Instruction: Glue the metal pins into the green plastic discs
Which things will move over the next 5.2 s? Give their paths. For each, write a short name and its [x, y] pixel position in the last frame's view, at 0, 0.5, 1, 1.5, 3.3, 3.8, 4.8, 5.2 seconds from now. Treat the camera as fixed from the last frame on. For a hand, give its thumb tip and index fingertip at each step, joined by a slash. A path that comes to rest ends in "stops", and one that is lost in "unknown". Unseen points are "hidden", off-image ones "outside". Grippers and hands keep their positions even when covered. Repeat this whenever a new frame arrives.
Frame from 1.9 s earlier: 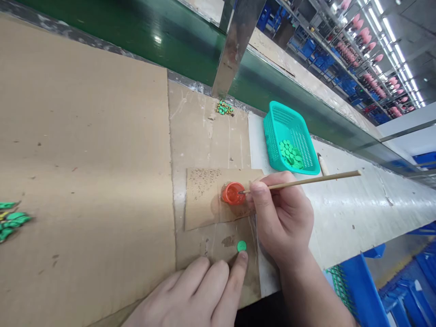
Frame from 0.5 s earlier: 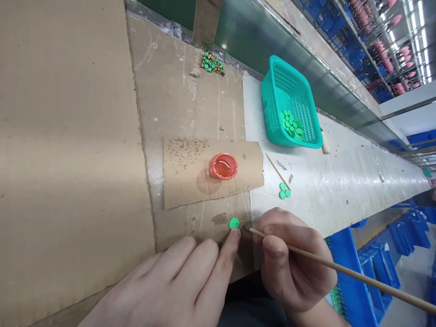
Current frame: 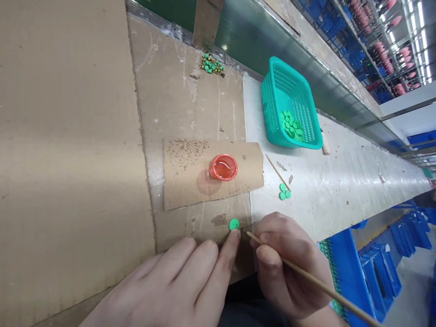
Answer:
wooden glue applicator stick with metal tip: [310, 277] [343, 251] [316, 296] outside hidden [346, 219] [322, 218] [296, 199]
green plastic disc: [234, 224] [234, 224] [234, 224] [234, 224] [234, 224] [234, 224] [234, 224] [235, 236]
metal pin with green and yellow pieces: hidden hidden [223, 282] outside [211, 272] [234, 241] hidden hidden
right hand: [266, 248]/[256, 249] [294, 227]/[293, 245] [269, 273]/[272, 278] unknown

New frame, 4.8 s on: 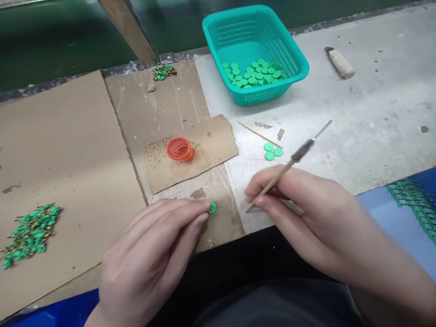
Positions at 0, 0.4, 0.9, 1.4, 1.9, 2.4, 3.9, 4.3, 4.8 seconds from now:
wooden glue applicator stick with metal tip: [289, 165] [252, 155] [248, 166] [233, 194] [203, 195] [253, 154] [243, 157] [229, 166] [194, 158]
right hand: [255, 199]/[247, 205] [225, 197]/[214, 208] [222, 204]/[212, 218] [216, 215]/[206, 223] [212, 214]/[207, 233] [221, 198]/[224, 210] [213, 198]/[219, 212] [209, 201]/[220, 215] [205, 196]/[220, 219]

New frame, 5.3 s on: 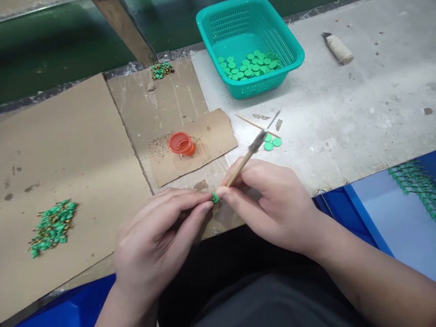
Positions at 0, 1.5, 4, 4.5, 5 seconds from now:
wooden glue applicator stick with metal tip: [250, 152] [281, 148] [375, 115] [279, 135] [246, 185]
green plastic disc: [215, 197] [207, 220] [318, 113] stops
metal pin with green and yellow pieces: [213, 200] [195, 218] [326, 107] stops
green plastic disc: [268, 146] [268, 146] [268, 146] [239, 174] [218, 194]
left hand: [205, 205]/[213, 202] [186, 212]/[191, 216] unknown
right hand: [221, 190]/[234, 206] [244, 176]/[249, 184] [393, 127]/[344, 152] [269, 147]/[262, 155] [223, 190]/[215, 200]

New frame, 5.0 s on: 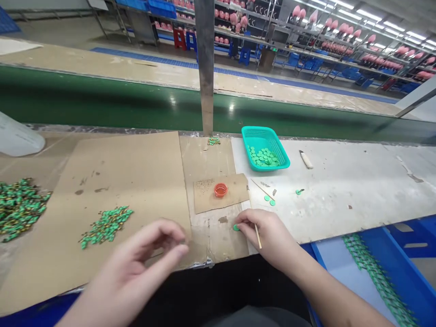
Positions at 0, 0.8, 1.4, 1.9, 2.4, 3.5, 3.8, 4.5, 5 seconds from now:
wooden glue applicator stick with metal tip: [255, 225] [247, 221] [239, 228] [261, 229] [252, 174] [238, 171] [248, 208] [251, 222] [246, 225]
green plastic disc: [236, 227] [229, 227] [223, 226] stops
left hand: [177, 242]/[171, 242] [206, 250]/[213, 244] [201, 248]/[212, 236] [210, 248]/[223, 237] [210, 246]/[224, 234] [210, 250]/[223, 236] [211, 247]/[222, 233] [217, 250]/[225, 235] [215, 248]/[224, 234]
right hand: [239, 226]/[235, 231] [232, 229]/[234, 231] [234, 228]/[223, 226] [250, 219]/[240, 211] [237, 175]/[232, 183] [223, 176]/[227, 188] [233, 206]/[230, 209] [236, 222]/[231, 222] [233, 225]/[229, 225]

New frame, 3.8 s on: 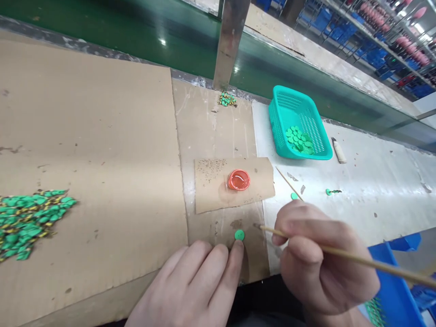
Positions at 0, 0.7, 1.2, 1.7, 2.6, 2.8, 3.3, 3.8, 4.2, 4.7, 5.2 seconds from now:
wooden glue applicator stick with metal tip: [347, 255] [323, 267] [320, 278] [313, 277] [337, 250] [346, 176] [296, 165] [356, 201] [302, 173] [297, 170] [302, 204]
right hand: [292, 232]/[280, 234] [278, 249]/[269, 247] [278, 259]/[267, 255] [268, 258]/[263, 254] [312, 228]/[294, 223] [282, 175]/[275, 191] [260, 165]/[261, 188] [293, 181]/[280, 195] [261, 169]/[261, 191] [257, 169]/[259, 192] unknown

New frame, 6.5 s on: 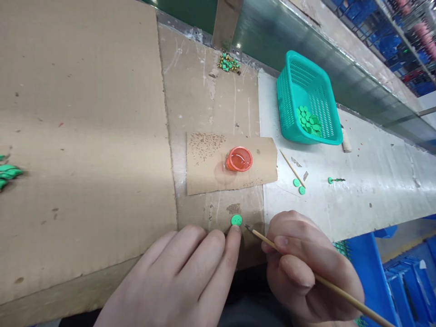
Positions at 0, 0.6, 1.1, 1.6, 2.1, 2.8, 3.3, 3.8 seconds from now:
wooden glue applicator stick with metal tip: [317, 276] [426, 283] [347, 129] [311, 129] [379, 139] [341, 258] [338, 255] [341, 274]
left hand: [219, 261]/[234, 235] [219, 253]/[238, 234] [213, 254]/[235, 234] [215, 253]/[236, 231] [215, 253]/[235, 231] [211, 256]/[236, 234] [207, 257]/[237, 233] [208, 261]/[237, 239]
right hand: [290, 259]/[278, 249] [363, 248]/[313, 215] [276, 134]/[266, 161] [257, 138]/[255, 165] [275, 148]/[269, 174] [274, 232]/[262, 240] [268, 227]/[259, 240] [285, 246]/[270, 235]

